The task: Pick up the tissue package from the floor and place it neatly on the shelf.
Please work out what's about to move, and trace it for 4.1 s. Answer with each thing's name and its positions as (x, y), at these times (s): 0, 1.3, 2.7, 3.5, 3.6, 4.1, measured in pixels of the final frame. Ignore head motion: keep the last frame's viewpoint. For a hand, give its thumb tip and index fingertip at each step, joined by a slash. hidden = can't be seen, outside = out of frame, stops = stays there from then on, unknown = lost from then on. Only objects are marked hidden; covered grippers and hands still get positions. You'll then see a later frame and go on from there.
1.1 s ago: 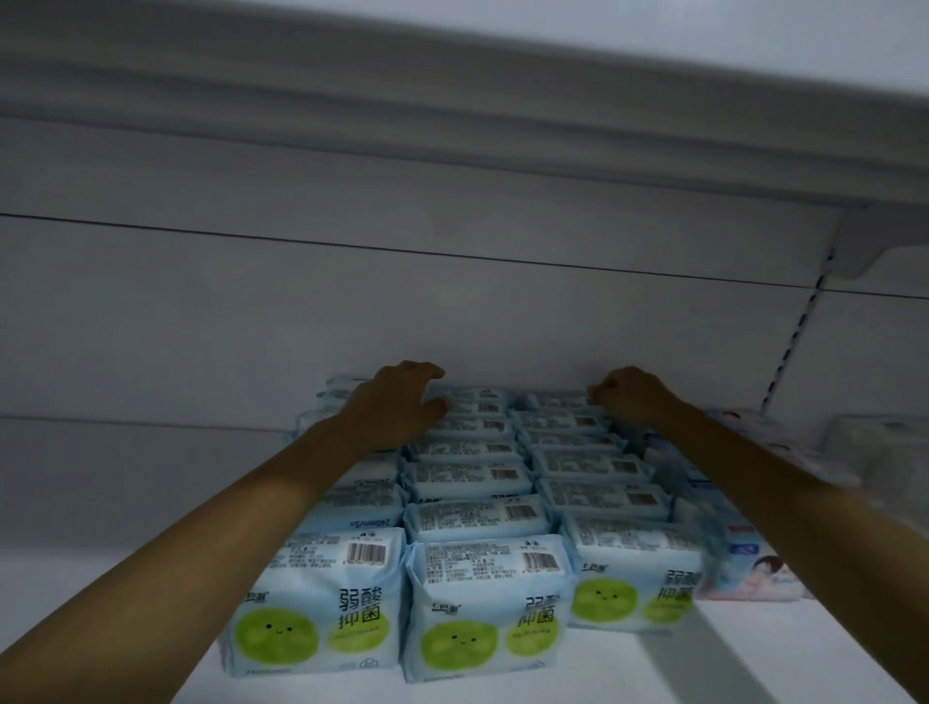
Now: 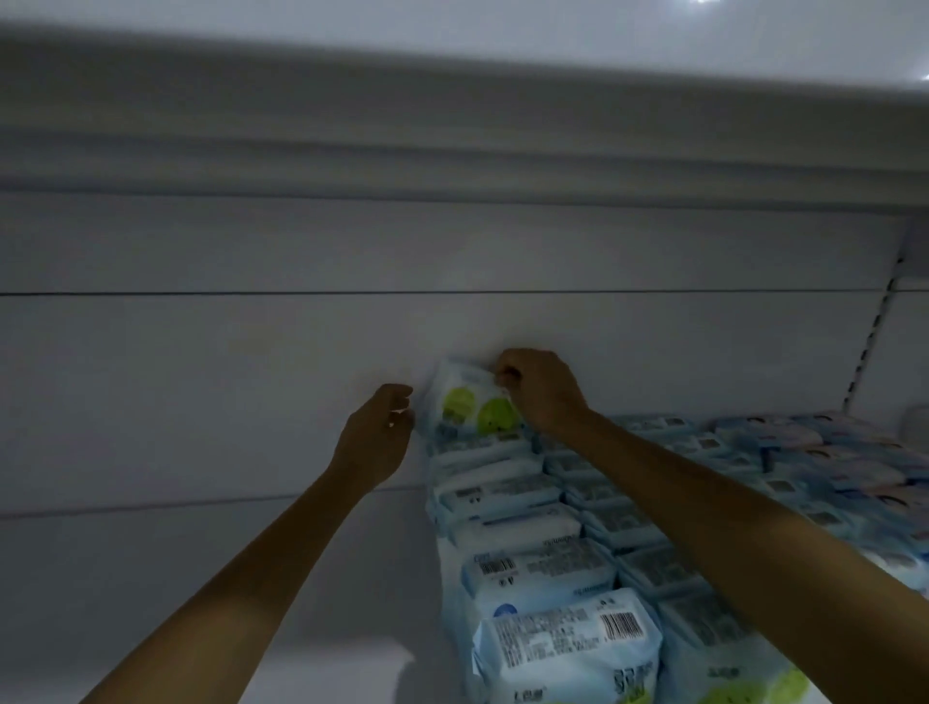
light blue tissue pack with green smiley: (472, 404) (464, 410) (468, 444) stops
light blue tissue pack with green smiley: (486, 470) (486, 469) (444, 367) (477, 471) (475, 471) (480, 479)
left hand: (407, 408)/(407, 390) (472, 474)/(464, 443) (435, 402)/(412, 376) (426, 493)/(434, 501) (422, 499)/(434, 513) (431, 521)/(459, 520)
right hand: (507, 377)/(506, 388) (476, 414)/(470, 391) (484, 376)/(485, 378) (490, 458)/(479, 444) (495, 461)/(493, 465) (539, 431)/(527, 425)

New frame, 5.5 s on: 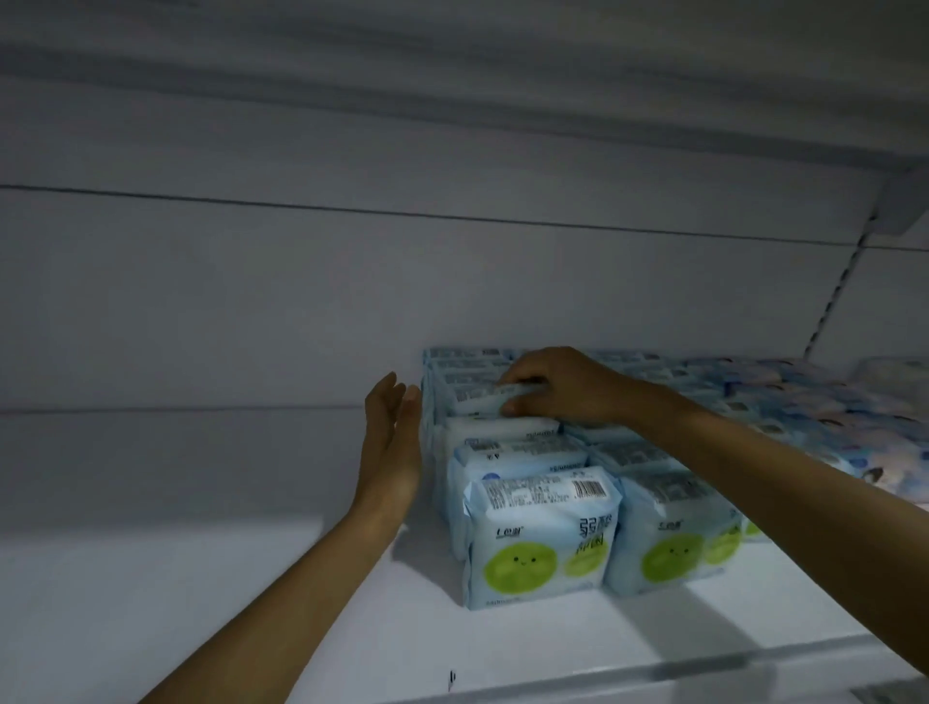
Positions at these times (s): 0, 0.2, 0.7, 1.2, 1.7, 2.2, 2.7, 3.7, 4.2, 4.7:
light blue tissue pack with green smiley: (498, 430) (498, 430) (473, 345) (416, 352) (417, 358) (452, 370) (495, 416) (543, 444) stops
light blue tissue pack with green smiley: (517, 459) (517, 459) (517, 459) (517, 459) (517, 459) (517, 459) (517, 459) (440, 338) (442, 444) (513, 446)
left hand: (411, 384)/(399, 364) (407, 387)/(416, 375) (494, 426)/(445, 328) (398, 384)/(392, 348) (401, 399)/(417, 355) (427, 388)/(402, 339) (460, 424)/(454, 378) (457, 366)/(425, 304) (440, 463)/(432, 408) (473, 419)/(489, 402)
right hand: (500, 406)/(495, 391) (495, 398)/(487, 384) (483, 292)/(496, 308) (446, 325)/(439, 273) (458, 308)/(450, 292) (509, 334)/(518, 312) (552, 345)/(551, 332) (490, 263)/(491, 296) (554, 369)/(549, 380) (466, 551)/(482, 465)

